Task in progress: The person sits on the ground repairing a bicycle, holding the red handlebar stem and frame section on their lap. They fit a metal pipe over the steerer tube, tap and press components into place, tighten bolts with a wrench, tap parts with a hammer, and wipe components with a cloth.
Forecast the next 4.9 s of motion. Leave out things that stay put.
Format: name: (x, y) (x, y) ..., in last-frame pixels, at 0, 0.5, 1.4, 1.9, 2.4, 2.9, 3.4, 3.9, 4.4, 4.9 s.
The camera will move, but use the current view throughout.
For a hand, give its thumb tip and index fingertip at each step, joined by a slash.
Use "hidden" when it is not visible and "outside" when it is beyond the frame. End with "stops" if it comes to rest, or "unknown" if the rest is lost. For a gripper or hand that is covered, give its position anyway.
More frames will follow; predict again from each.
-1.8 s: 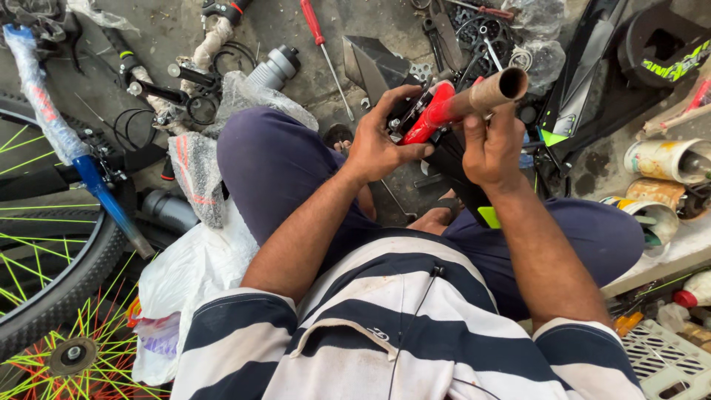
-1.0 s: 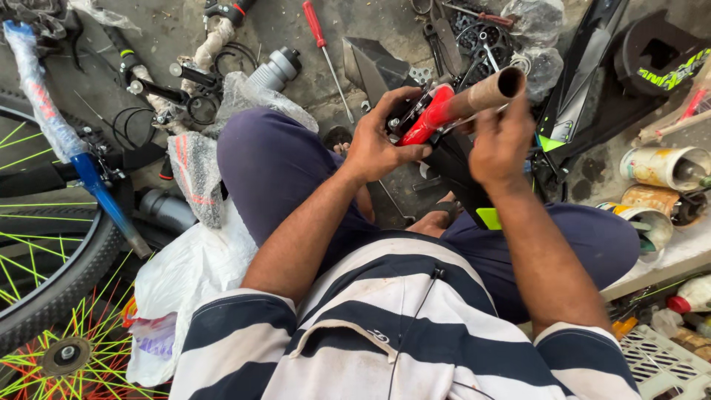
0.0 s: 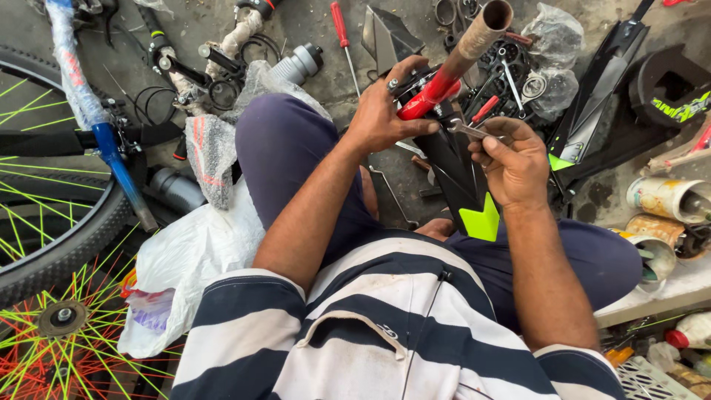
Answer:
red bicycle fork with black and neon mudguard: (431, 100) (433, 116) (436, 107) (432, 103) (423, 104) (426, 100) (424, 99) (431, 106) stops
small silver spanner: (471, 131) (471, 128) (460, 121) (452, 113) hidden hidden hidden (449, 116) (459, 115) (456, 113)
left hand: (435, 130)/(423, 59) (435, 141)/(434, 79) (438, 136)/(439, 77) (431, 133)/(432, 75) (429, 128)/(434, 79) (433, 126)/(436, 76) (431, 126)/(433, 77) (435, 136)/(434, 81) (439, 137)/(438, 79) (440, 134)/(437, 73)
right hand: (491, 139)/(494, 126) (494, 133)/(494, 126) (459, 119)/(465, 110) (463, 120)/(466, 111) (458, 116)/(470, 108) (450, 115)/(466, 104) (450, 113)/(462, 103) (451, 131)/(465, 123) (465, 115)/(472, 107) (472, 114)/(471, 115)

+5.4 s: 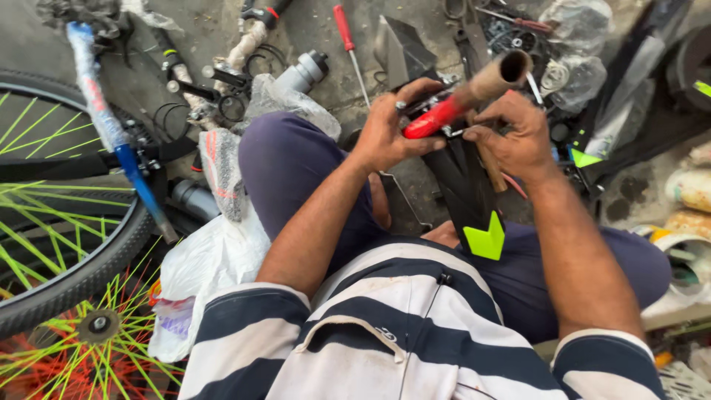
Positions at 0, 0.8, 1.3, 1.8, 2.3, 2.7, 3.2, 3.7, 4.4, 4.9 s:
red bicycle fork with black and neon mudguard: (433, 119) (436, 118) (429, 126) (431, 119) (433, 119) (432, 122) (435, 123) (444, 116) (486, 139) (484, 143)
small silver spanner: (458, 132) (461, 125) (455, 134) (456, 127) (463, 129) (459, 129) (464, 130) (475, 120) (516, 164) (510, 170)
left hand: (440, 148)/(434, 84) (442, 146)/(436, 84) (437, 151)/(430, 87) (437, 148)/(430, 88) (440, 148)/(433, 88) (440, 149)/(431, 87) (441, 151)/(435, 89) (451, 144)/(439, 78) (444, 178)/(459, 106) (440, 179)/(458, 118)
right hand: (459, 136)/(475, 123) (465, 131)/(478, 118) (455, 127)/(462, 122) (460, 131)/(475, 123) (468, 135)/(479, 121) (464, 136)/(479, 116) (471, 141)/(489, 125) (459, 135)/(484, 116) (492, 150)/(509, 135) (484, 157)/(501, 141)

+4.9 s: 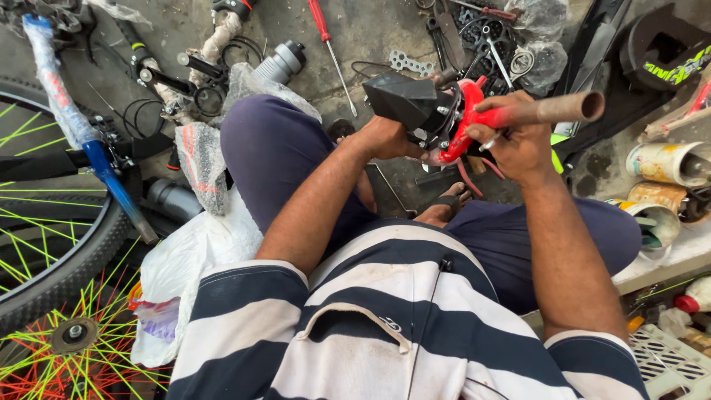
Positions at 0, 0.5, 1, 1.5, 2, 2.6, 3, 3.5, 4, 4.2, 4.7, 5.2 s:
red bicycle fork with black and neon mudguard: (464, 120) (457, 121) (456, 123) (420, 118) (421, 115) (420, 113) (423, 115) (424, 119) (421, 110) (422, 107) (424, 114) (415, 109)
small silver spanner: (491, 142) (474, 140) (467, 144) (426, 114) (434, 118) (442, 123) (441, 124) (442, 129) (437, 120) (455, 118) (440, 124) (461, 118)
left hand: (424, 159)/(438, 98) (417, 159)/(427, 111) (419, 157)/(429, 97) (384, 142)/(374, 97) (410, 94)/(400, 95) (397, 90)/(384, 85) (399, 93)/(385, 90) (401, 95)/(387, 92) (399, 87)/(383, 81) (398, 85)/(381, 78) (400, 92)/(386, 87) (397, 85)/(381, 80)
right hand: (466, 131)/(481, 115) (453, 132)/(468, 112) (453, 132)/(467, 118) (420, 103)/(442, 96) (446, 133)/(454, 102) (451, 124)/(452, 113) (454, 120)/(445, 112) (461, 132)/(459, 129) (443, 124)/(448, 114) (461, 123)/(470, 111) (447, 128)/(449, 104) (455, 132)/(477, 115)

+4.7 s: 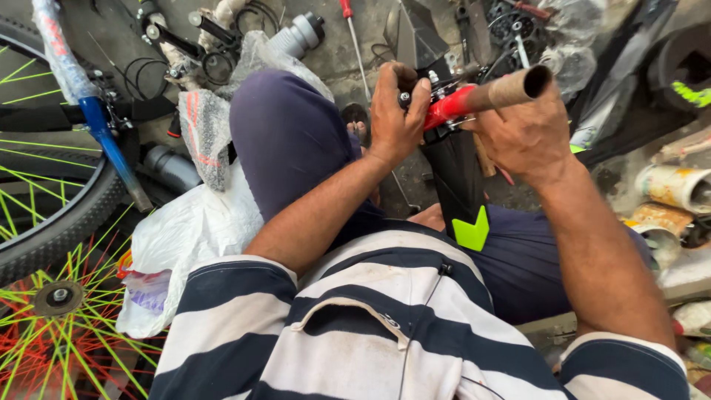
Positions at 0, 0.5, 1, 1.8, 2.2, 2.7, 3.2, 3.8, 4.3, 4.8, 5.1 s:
red bicycle fork with black and neon mudguard: (447, 109) (438, 102) (468, 108) (435, 2) outside outside outside outside outside outside outside
small silver spanner: (463, 121) (486, 117) (494, 161) hidden hidden hidden hidden hidden hidden hidden hidden
black headset ring: hidden hidden hidden hidden (547, 237) (547, 237) (547, 237) (547, 237) (547, 237) (558, 237) (564, 245)
left hand: (424, 82)/(410, 74) (423, 74)/(405, 66) (470, 58)/(462, 54) outside outside outside outside outside outside outside outside
right hand: (470, 126)/(477, 101) (478, 131)/(503, 116) (481, 170)/(504, 157) (461, 206)/(458, 210) (442, 211)/(439, 213) (438, 214)/(434, 215) (436, 223)/(433, 223) (443, 223)/(440, 219) (543, 227)/(552, 232) (566, 234)/(564, 234) (571, 246)/(575, 247)

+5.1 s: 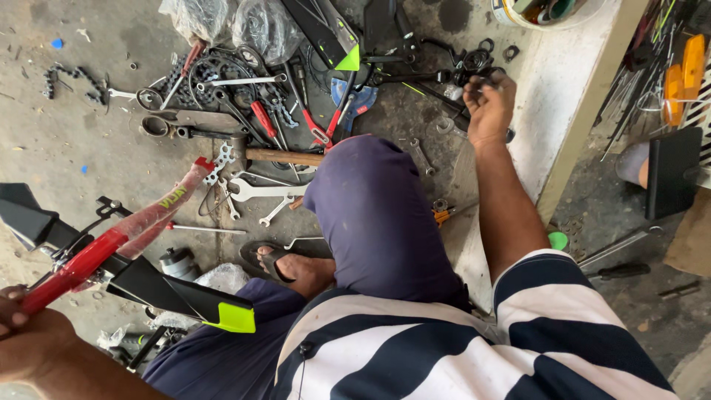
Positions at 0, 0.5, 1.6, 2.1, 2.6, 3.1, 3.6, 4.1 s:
red bicycle fork with black and neon mudguard: (98, 253) (102, 254) hidden hidden (64, 254) (60, 238) (53, 242) (48, 236)
black headset ring: (484, 82) (487, 67) (435, 69) (293, 223) (276, 215) (262, 209) (53, 251) outside
dark metal bearing ring: (493, 78) (493, 69) (430, 94) (282, 245) (269, 255) (258, 263) stops
right hand: (486, 82)/(493, 72) (480, 53)/(484, 56) (428, 71)/(428, 71) (285, 234)/(278, 231) (294, 235)/(293, 233) (251, 223)/(246, 218) (65, 261)/(30, 242) outside

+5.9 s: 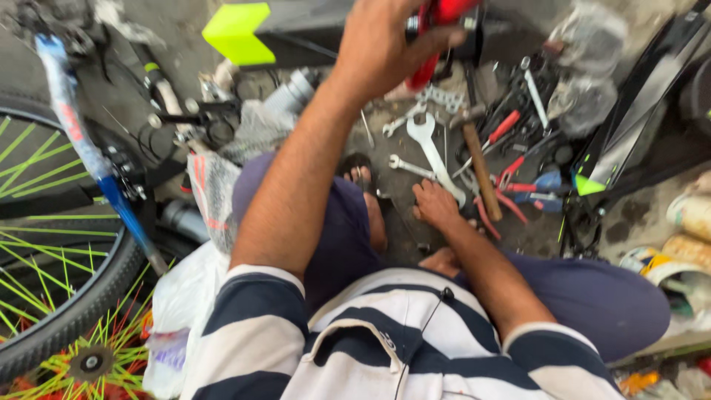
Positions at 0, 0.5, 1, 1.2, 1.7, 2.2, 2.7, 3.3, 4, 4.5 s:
red bicycle fork with black and neon mudguard: hidden (430, 17) (428, 19) (430, 19) (435, 21) (418, 26) (416, 26) (430, 24) (431, 24) (425, 16)
large flat open-ended wrench: (434, 158) (434, 158) (434, 158) (434, 158) (446, 172) (520, 103) (683, 98) (552, 72) (484, 55) (532, 66)
right hand: (411, 196)/(414, 181) outside (530, 43)/(570, 10) (429, 146)/(440, 129) (430, 176)/(437, 173) (512, 195)/(518, 158) (562, 135)/(565, 113) (536, 137)/(561, 107) (536, 114)/(536, 97) (515, 116)/(542, 78)

